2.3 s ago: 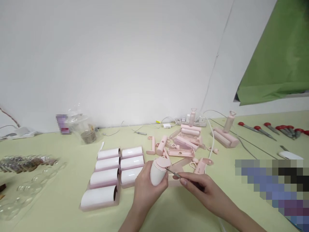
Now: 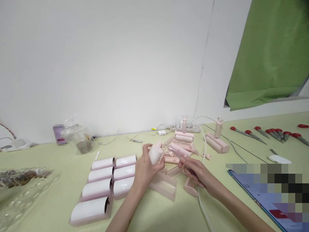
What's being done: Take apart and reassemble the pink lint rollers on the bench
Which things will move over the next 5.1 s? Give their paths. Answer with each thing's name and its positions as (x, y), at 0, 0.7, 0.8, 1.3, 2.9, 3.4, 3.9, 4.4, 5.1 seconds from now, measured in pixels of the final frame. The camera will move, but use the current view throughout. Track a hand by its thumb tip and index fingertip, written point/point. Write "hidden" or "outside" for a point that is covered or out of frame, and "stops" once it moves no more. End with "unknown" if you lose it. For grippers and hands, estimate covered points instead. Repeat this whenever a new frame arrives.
thin metal prying tool: (186, 168) (166, 186) (165, 187) (168, 185) hidden (229, 152) (222, 170) (217, 171) hidden
white lint roll: (155, 154) (150, 185) (150, 185) (151, 186) (172, 175) (171, 180) (167, 187) (145, 206) (124, 192)
translucent pink roller cover: (163, 186) (163, 186) (163, 186) (163, 186) (163, 186) (163, 186) (169, 195) (146, 215) (125, 201)
round pink end cap: (157, 148) (154, 176) (154, 177) (155, 178) hidden hidden hidden hidden hidden
left hand: (162, 158)/(154, 147) (154, 186)/(149, 172) (155, 186)/(150, 172) (154, 188)/(150, 173) (185, 184)/(181, 168) (174, 189)/(181, 168) (177, 214)/(176, 175) (156, 230)/(159, 193) (126, 198)/(135, 178)
right hand: (181, 159)/(181, 169) (172, 190)/(175, 207) (171, 189)/(175, 207) (173, 186)/(178, 203) (175, 171)/(183, 178) (236, 147)/(227, 153) (221, 169)/(211, 171) (217, 169)/(208, 172) (181, 120)/(183, 119)

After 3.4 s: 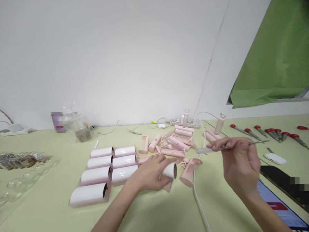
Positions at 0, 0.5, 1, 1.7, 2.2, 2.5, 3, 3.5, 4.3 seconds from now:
thin metal prying tool: (232, 147) (221, 164) (215, 164) hidden hidden hidden hidden (200, 152) hidden
white lint roll: (168, 171) (164, 177) (141, 193) (121, 180) (116, 181) stops
translucent pink roller cover: (167, 185) (167, 185) (142, 202) (122, 189) (116, 189) stops
pink roller frame: (184, 128) (184, 128) (184, 128) (184, 128) (160, 174) (157, 182) (151, 180) (157, 178) (166, 176)
translucent pink roller handle: (185, 120) (185, 120) (185, 120) (183, 120) (166, 167) (162, 175) (174, 194) (173, 186) (172, 167)
pink handle cap with loop: (186, 111) (186, 111) (186, 111) (184, 113) (177, 159) (171, 168) (199, 189) (191, 166) hidden
translucent pink roller cover: (183, 133) (183, 133) (183, 133) (183, 133) (157, 191) hidden hidden hidden (168, 190)
left hand: (171, 179)/(179, 160) (171, 201)/(173, 166) (151, 215)/(155, 182) (123, 185)/(133, 168) (169, 176)/(172, 162) (159, 183)/(159, 184) (171, 202)/(169, 201) (170, 196)/(167, 196) (168, 190)/(158, 163)
right hand: (240, 142)/(230, 147) (220, 163)/(210, 164) (216, 163)/(206, 165) (182, 114)/(184, 113) (173, 167)/(167, 164) (181, 164)/(178, 170) (177, 183)/(189, 191) (171, 156)/(180, 160) (173, 180)/(170, 158)

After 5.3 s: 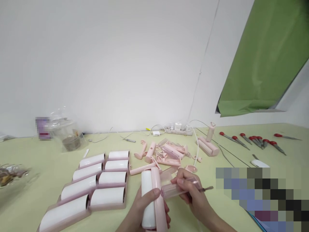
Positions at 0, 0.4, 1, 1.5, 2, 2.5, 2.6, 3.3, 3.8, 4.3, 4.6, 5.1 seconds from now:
thin metal prying tool: (205, 189) (187, 184) (164, 178) (163, 182) (171, 179) (170, 171) (169, 170) (184, 143) (177, 154) (171, 194) (170, 193) (182, 180)
white lint roll: (147, 200) (141, 189) (139, 184) (146, 187) (137, 181) (149, 193) (150, 194) (129, 183) (143, 183) (148, 190) (149, 191) (148, 196)
pink roller frame: (159, 198) (151, 187) (145, 168) (151, 174) (146, 166) (162, 185) (163, 186) (166, 163) (166, 157) (169, 156) stops
translucent pink roller handle: (176, 189) (173, 149) (171, 151) (171, 151) (171, 151) (171, 151) (171, 151) hidden hidden hidden hidden hidden
round pink end cap: hidden hidden hidden hidden (136, 171) (150, 181) (151, 182) (122, 165) (147, 171) (154, 179) (154, 180) (166, 188)
left hand: (158, 188)/(159, 192) (151, 177)/(153, 178) (149, 181)/(143, 170) (147, 188)/(145, 175) (150, 180)/(141, 175) (164, 195)/(158, 182) (165, 199)/(159, 183) (143, 173)/(135, 173) (150, 182)/(143, 169) (155, 193)/(150, 176) (155, 194)/(151, 176) (155, 198)/(151, 182)
right hand: (177, 177)/(177, 187) (171, 151)/(171, 147) (165, 180)/(159, 182) (166, 184)/(164, 196) (163, 181)/(168, 189) (159, 183)/(166, 178) (160, 189)/(167, 180) (173, 153)/(182, 156) (174, 155)/(174, 153) (176, 199)/(169, 200) (177, 199)/(168, 197) (186, 184)/(182, 186)

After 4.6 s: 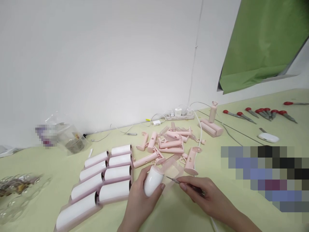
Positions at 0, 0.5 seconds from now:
thin metal prying tool: (175, 180) (186, 166)
round pink end cap: (158, 170) (170, 176)
right hand: (181, 185)/(173, 184) (190, 170)/(186, 171)

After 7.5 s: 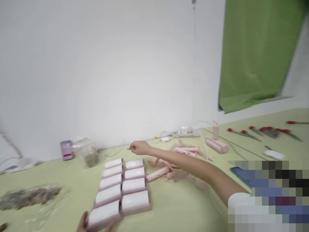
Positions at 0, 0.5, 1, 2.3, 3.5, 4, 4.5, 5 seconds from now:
thin metal prying tool: (129, 149) (224, 123) hidden hidden (190, 188) (213, 166) (219, 181) (175, 144)
white lint roll: hidden hidden hidden hidden (179, 208) (172, 167) (171, 193) (164, 192)
pink roller frame: (217, 144) (217, 144) (211, 135) hidden (181, 198) (181, 172) (182, 195) (174, 191)
translucent pink roller handle: (215, 132) (215, 132) (213, 126) (194, 211) (179, 183) (199, 159) (198, 182) (180, 143)
pink handle cap with loop: (215, 123) (215, 121) (215, 118) (206, 195) hidden hidden hidden hidden
translucent pink roller cover: (214, 148) (214, 148) (209, 140) hidden (182, 210) (178, 189) stops
right hand: (134, 151)/(134, 148) (215, 127)/(225, 121) (211, 125)/(210, 122) (194, 200)/(203, 198) (183, 192)/(180, 178) (196, 162)/(194, 160) (190, 173)/(197, 182) (177, 146)/(179, 145)

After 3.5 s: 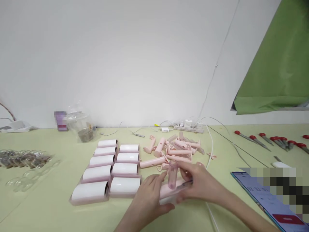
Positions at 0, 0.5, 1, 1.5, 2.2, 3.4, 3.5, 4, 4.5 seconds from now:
thin metal prying tool: (186, 184) (223, 168) (225, 185) (175, 135) (173, 173) (191, 170) (183, 169) (192, 128) (184, 149)
white lint roll: (169, 200) (171, 159) (164, 186) (156, 183) (153, 170) (163, 180) (165, 181) (147, 158) (150, 167)
pink roller frame: (171, 189) (179, 164) (174, 186) (166, 182) (158, 160) (174, 176) (177, 175) (182, 142) hidden
translucent pink roller handle: (172, 175) (205, 157) (196, 180) (182, 135) hidden hidden hidden hidden hidden
translucent pink roller cover: (171, 203) (172, 182) stops
round pink end cap: hidden hidden hidden hidden hidden (164, 169) (167, 170) (143, 142) (151, 158)
left hand: (169, 206)/(167, 174) (154, 159)/(156, 154) (178, 176)/(175, 178) (164, 168)/(162, 168) (159, 170)/(155, 163) (177, 180)/(166, 169) (182, 185)/(172, 170) (156, 145)/(147, 147) (159, 163)/(149, 156)
right hand: (177, 186)/(176, 171) (201, 160)/(199, 156) (190, 169)/(195, 180) (177, 138)/(179, 136) (177, 177)/(173, 185) (179, 180)/(182, 177) (176, 178)/(178, 177) (190, 130)/(188, 141) (186, 154)/(185, 159)

